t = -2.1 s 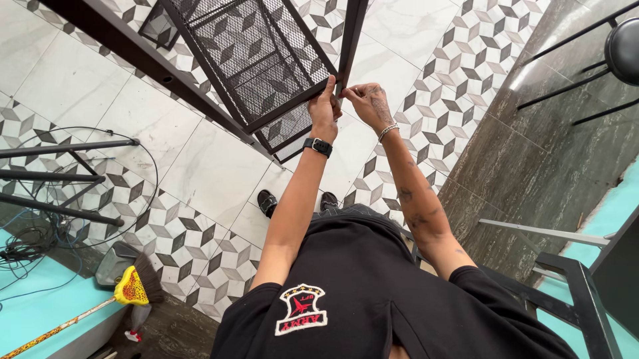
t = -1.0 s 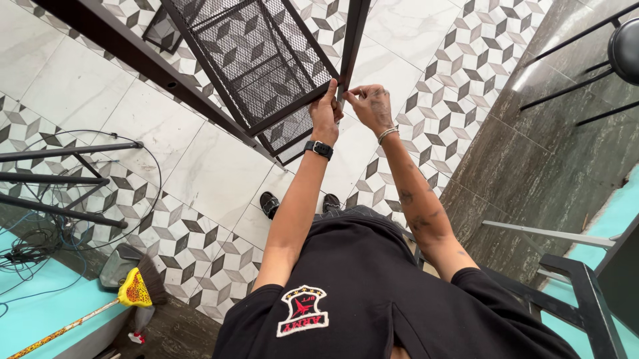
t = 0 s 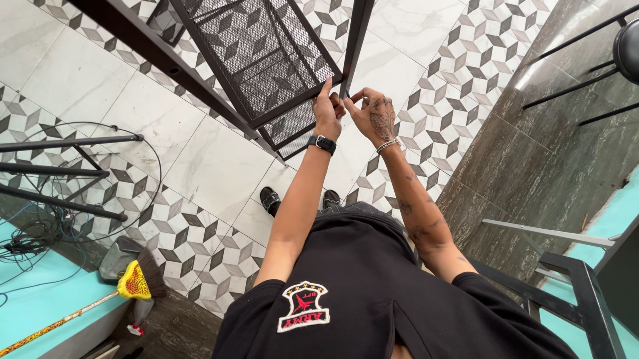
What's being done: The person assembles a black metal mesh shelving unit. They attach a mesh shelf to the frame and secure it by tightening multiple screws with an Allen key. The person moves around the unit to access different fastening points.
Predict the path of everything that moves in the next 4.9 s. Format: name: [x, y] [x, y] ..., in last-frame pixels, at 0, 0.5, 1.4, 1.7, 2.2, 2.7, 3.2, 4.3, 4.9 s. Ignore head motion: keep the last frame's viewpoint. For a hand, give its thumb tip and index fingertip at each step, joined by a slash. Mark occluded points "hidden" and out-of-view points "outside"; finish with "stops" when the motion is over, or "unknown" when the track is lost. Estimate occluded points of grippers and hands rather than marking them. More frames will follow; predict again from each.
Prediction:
silver Allen key: [346, 95] [344, 97] [322, 130] [314, 143] [283, 150] [269, 147] [259, 145] [265, 152] [266, 149]
black metal mesh shelf: [258, 50] [256, 53] [266, 87] [266, 87] [266, 87] [266, 87] [266, 87] [265, 85] [258, 79]
left hand: [327, 78]/[325, 102] [326, 83]/[322, 104] [313, 127]/[326, 124] [303, 137]/[312, 131] [243, 162]/[248, 166] [242, 141]/[240, 150] [251, 121]/[252, 131] [255, 123]/[263, 126] [254, 122]/[262, 125]
right hand: [346, 101]/[353, 104] [343, 104]/[349, 106] [321, 144]/[327, 141] [314, 151]/[319, 144] [284, 156]/[279, 156] [277, 156]/[271, 152] [264, 152]/[260, 152] [266, 163]/[256, 145] [266, 161]/[263, 160]

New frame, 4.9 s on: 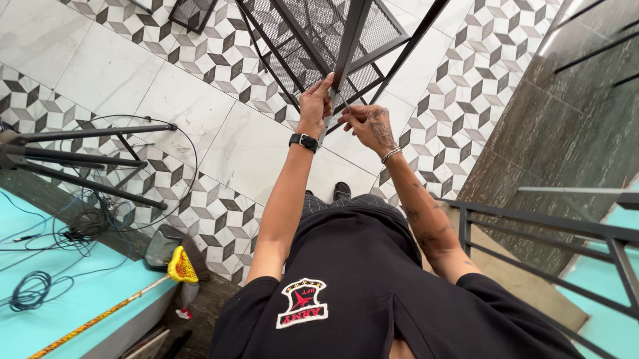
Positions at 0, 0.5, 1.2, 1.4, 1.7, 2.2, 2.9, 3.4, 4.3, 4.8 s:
black metal mesh shelf: [337, 30] [318, 32] [322, 24] [322, 30] [327, 39] [329, 42] [313, 38] [312, 35] [327, 51] [329, 50]
right hand: [345, 114]/[341, 114] [345, 112]/[340, 107] [354, 106]/[344, 109] [356, 106]/[346, 106] [353, 105]/[346, 106] [349, 108]/[342, 105] [339, 110]/[340, 99] [358, 109]/[341, 110] [343, 114]/[345, 107] [348, 114]/[344, 111]

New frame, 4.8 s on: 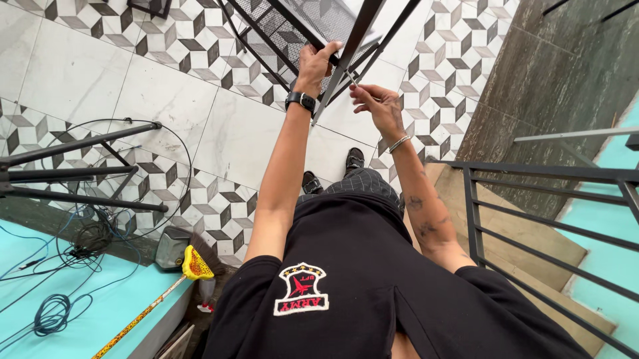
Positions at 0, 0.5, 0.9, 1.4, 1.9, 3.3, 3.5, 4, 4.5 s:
black metal mesh shelf: [327, 20] [331, 20] [330, 23] [330, 25] [331, 27] stops
right hand: [358, 89]/[353, 86] [363, 83]/[355, 83] [365, 84]/[351, 91] [366, 82]/[361, 82] [369, 83]/[359, 75] [355, 81]/[345, 88] [355, 81]/[345, 89] [354, 80]/[345, 86] [353, 76]/[345, 80]

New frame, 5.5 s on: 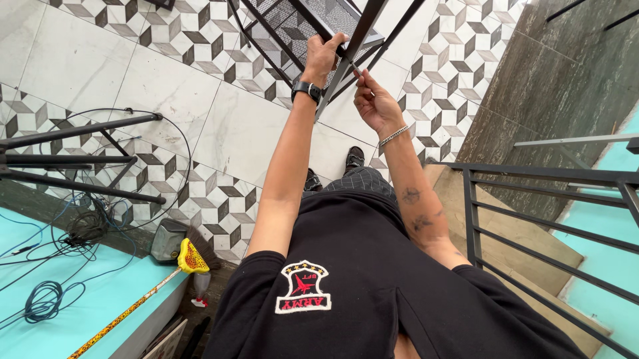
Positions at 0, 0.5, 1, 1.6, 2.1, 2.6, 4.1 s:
right hand: [368, 71]/[358, 74] [359, 74]/[359, 65] [378, 71]/[361, 70] [360, 83]/[361, 82] [359, 84]/[359, 79] [370, 83]/[362, 86] [364, 86]/[365, 89]

